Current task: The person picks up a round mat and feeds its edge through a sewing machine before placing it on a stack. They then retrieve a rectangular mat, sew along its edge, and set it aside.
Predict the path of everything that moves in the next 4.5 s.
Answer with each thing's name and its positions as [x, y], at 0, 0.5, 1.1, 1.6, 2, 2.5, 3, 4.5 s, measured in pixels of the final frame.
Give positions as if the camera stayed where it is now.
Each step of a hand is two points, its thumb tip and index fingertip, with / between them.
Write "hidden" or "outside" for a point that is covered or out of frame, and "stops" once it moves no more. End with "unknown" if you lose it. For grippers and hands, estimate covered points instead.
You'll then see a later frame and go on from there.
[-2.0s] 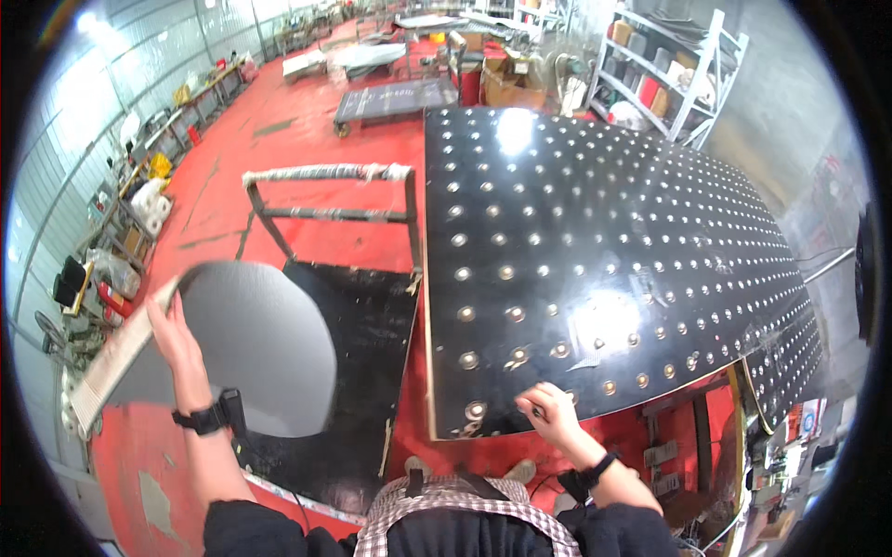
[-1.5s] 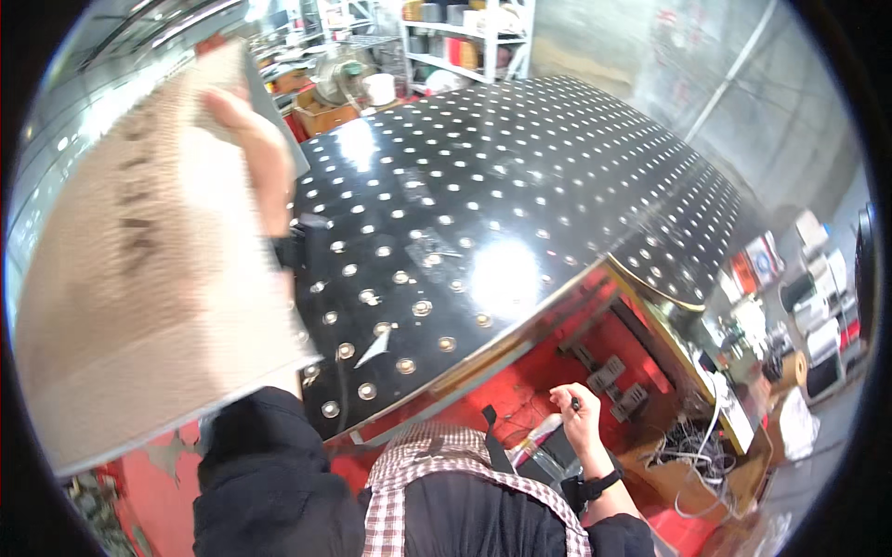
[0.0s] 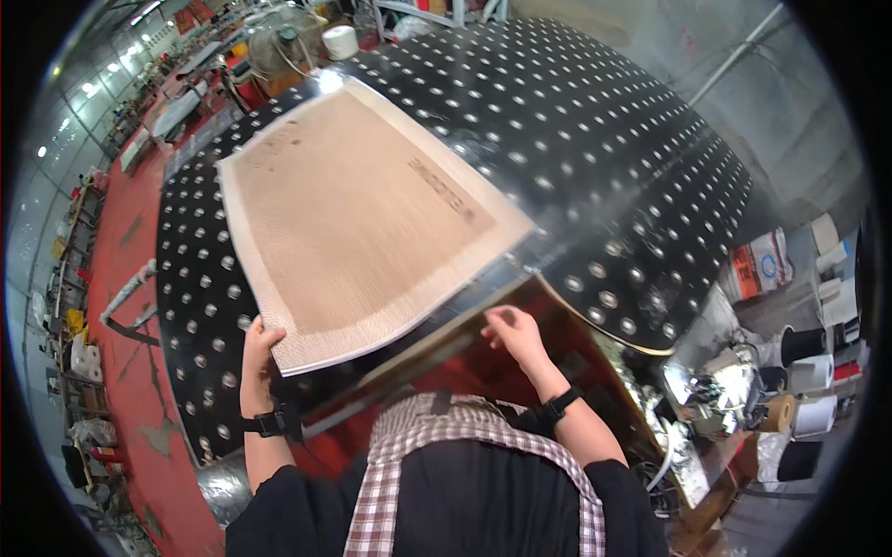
beige rectangular welcome mat: [355, 223] [432, 227] [452, 320] [428, 373] [420, 362] [522, 425] [555, 371] [544, 431]
small dark thread snips: hidden [598, 364] [573, 379] [500, 443] [532, 484] [578, 541] [583, 393] [660, 421]
left hand: [282, 334]/[285, 314] [448, 354]/[441, 331] [409, 437]/[419, 402] [390, 434]/[394, 398] [366, 414]/[372, 378] [385, 397]/[381, 354] [383, 393]/[373, 351] [327, 480]/[308, 433]
right hand: [492, 316]/[489, 315] [586, 362]/[581, 360] [561, 376]/[552, 376] [488, 445]/[484, 430] [543, 377]/[545, 364] [563, 537]/[567, 529] [577, 391]/[572, 398] [651, 412]/[666, 398]

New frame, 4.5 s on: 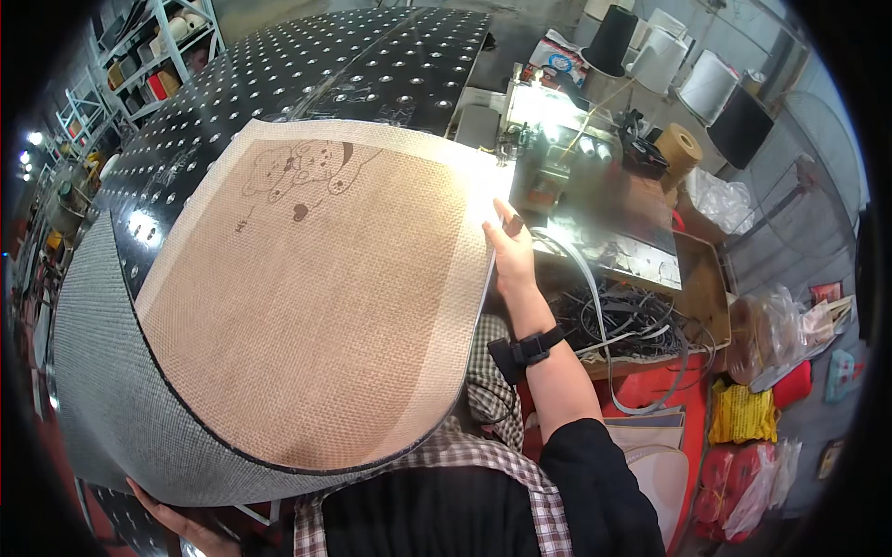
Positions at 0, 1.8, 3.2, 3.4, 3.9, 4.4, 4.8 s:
beige rectangular welcome mat: [300, 320] [343, 208] [376, 162] [384, 143] [410, 103] [415, 92] [365, 91]
small dark thread snips: [513, 226] [502, 256] [504, 280] [505, 277] [519, 235] [479, 211] [475, 244]
left hand: [149, 506]/[129, 468] [195, 333]/[211, 309] [224, 252]/[231, 242] [235, 217]/[241, 211] [275, 147]/[278, 148] [305, 118]/[307, 121] [302, 157]/[306, 160]
right hand: [485, 223]/[496, 201] [481, 250]/[492, 216] [479, 276]/[490, 242] [480, 269]/[492, 237] [493, 229]/[506, 211] [474, 217]/[485, 178] [459, 237]/[461, 197]

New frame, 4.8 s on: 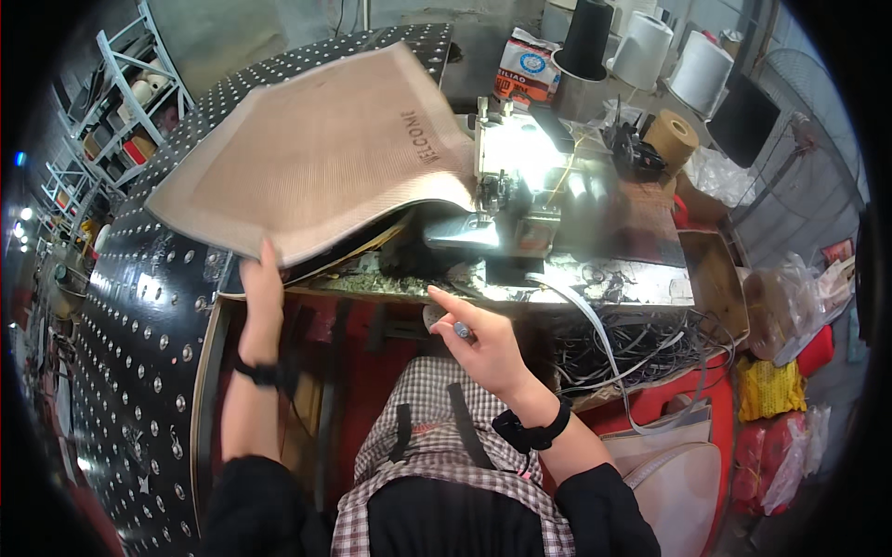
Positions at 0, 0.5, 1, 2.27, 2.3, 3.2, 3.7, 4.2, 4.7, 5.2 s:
beige rectangular welcome mat: [321, 156] [288, 349] [282, 381] [312, 286] [312, 281] [347, 177] [348, 145] [333, 150] [248, 268] [295, 307]
small dark thread snips: [463, 330] [497, 289] [485, 329] [506, 339] [506, 342] [516, 281] [493, 285] [495, 325] [391, 343] [497, 284]
left hand: [270, 245]/[276, 244] [192, 457]/[210, 431] [226, 502]/[224, 480] [224, 381]/[232, 366] [224, 376]/[232, 361] [253, 231]/[258, 225] [275, 193]/[273, 188] [265, 209]/[245, 193] [241, 432]/[216, 397] [156, 421]/[165, 407]
right hand: [445, 324]/[439, 281] [466, 289]/[466, 266] [461, 339]/[460, 305] [475, 348]/[489, 298] [475, 350]/[489, 301] [484, 280]/[490, 256] [473, 281]/[471, 250] [465, 318]/[460, 295] [355, 357]/[350, 360] [478, 284]/[483, 252]

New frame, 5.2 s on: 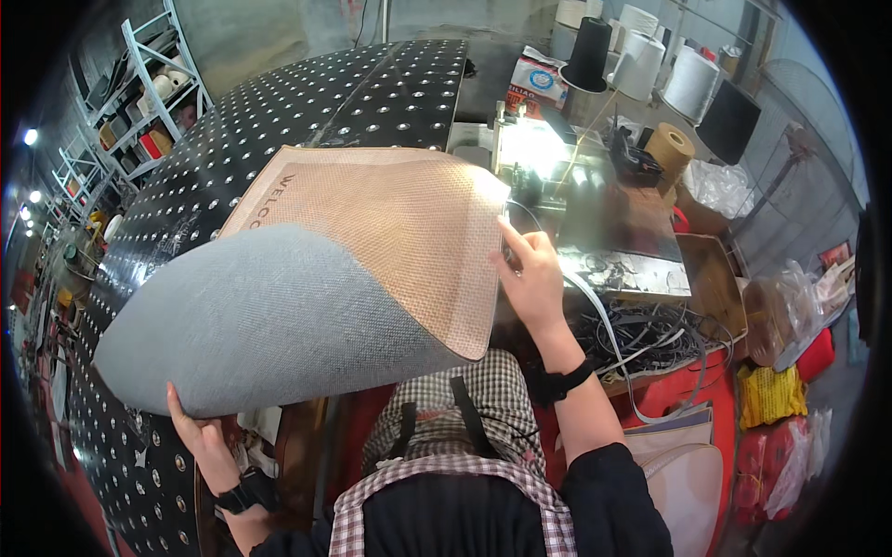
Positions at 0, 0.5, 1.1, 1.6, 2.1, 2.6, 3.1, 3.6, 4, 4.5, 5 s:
beige rectangular welcome mat: [328, 272] [307, 340] [314, 321] [347, 325] [351, 291] [362, 252] [375, 213] [390, 164] [403, 138] [394, 128] [315, 183]
small dark thread snips: [511, 258] [507, 339] [509, 360] [505, 350] [507, 337] [511, 333] [514, 322] [522, 290] [517, 253] [501, 283] [486, 262]
left hand: [166, 385]/[175, 375] [156, 486]/[167, 469] [189, 474]/[194, 452] [167, 490]/[155, 461] [242, 485]/[211, 459] [221, 387]/[233, 370] [231, 310]/[238, 300] [258, 232]/[259, 229] [282, 186]/[285, 186] [294, 171]/[300, 178] [295, 276]/[296, 271]
right hand: [495, 258]/[500, 230] [482, 343]/[488, 300] [483, 367]/[481, 331] [478, 366]/[474, 323] [483, 349]/[482, 309] [485, 346]/[487, 303] [486, 339]/[495, 285] [493, 298]/[502, 263] [491, 254]/[492, 233] [481, 284]/[476, 256] [466, 260]/[473, 220]

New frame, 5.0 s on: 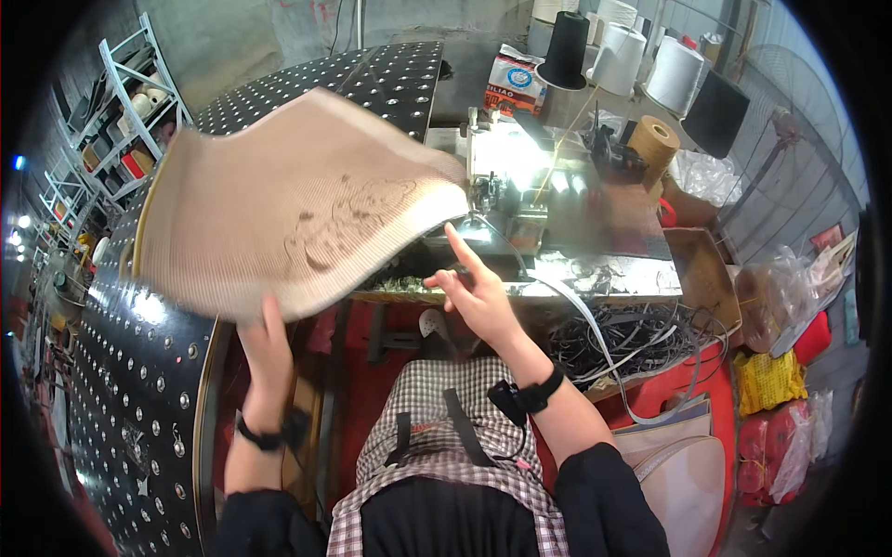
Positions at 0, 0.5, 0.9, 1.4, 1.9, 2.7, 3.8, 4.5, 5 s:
beige rectangular welcome mat: [286, 206] [290, 361] [290, 382] [291, 382] [302, 321] [334, 229] [352, 145] [332, 149] [359, 153]
small dark thread snips: [464, 280] [493, 288] [484, 325] [493, 324] [494, 280] [498, 328] [536, 274] [473, 255] [454, 244]
left hand: [272, 304]/[274, 297] [192, 459]/[206, 433] [201, 492]/[210, 468] [225, 508]/[207, 483] [224, 428]/[232, 412] [237, 302]/[239, 293] [279, 177]/[278, 179] [396, 223]/[415, 220] [431, 228]/[439, 219]
right hand: [443, 279]/[449, 236] [461, 295]/[466, 257] [457, 337]/[465, 292] [465, 334]/[471, 292] [468, 288]/[477, 253] [467, 339]/[474, 293] [517, 271]/[522, 257] [476, 273]/[469, 251] [465, 225]/[448, 245]

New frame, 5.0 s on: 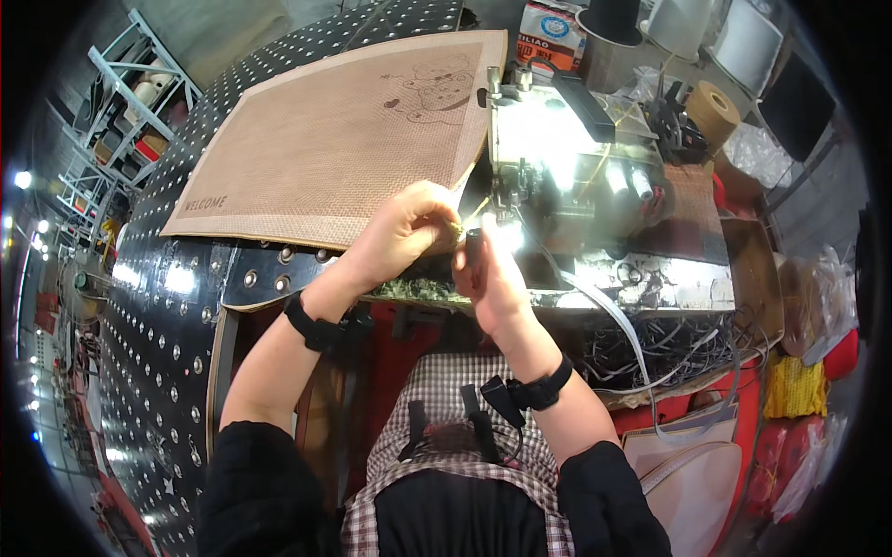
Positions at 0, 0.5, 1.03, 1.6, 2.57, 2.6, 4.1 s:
beige rectangular welcome mat: [341, 139] [346, 139] [346, 140] [344, 142] [280, 132] [276, 132] [765, 418]
small dark thread snips: [472, 248] [466, 248] [465, 249] [489, 242] [470, 343] [471, 347] hidden
left hand: [442, 231]/[451, 220] [444, 231]/[448, 215] [444, 227]/[445, 208] [442, 228]/[444, 205] [259, 215]/[267, 205] [213, 236]/[217, 227] outside/[598, 553]
right hand: [487, 222]/[465, 250] [477, 228]/[457, 250] [475, 230]/[458, 252] [499, 240]/[474, 234] [455, 345]/[455, 334] [453, 346]/[451, 335] outside

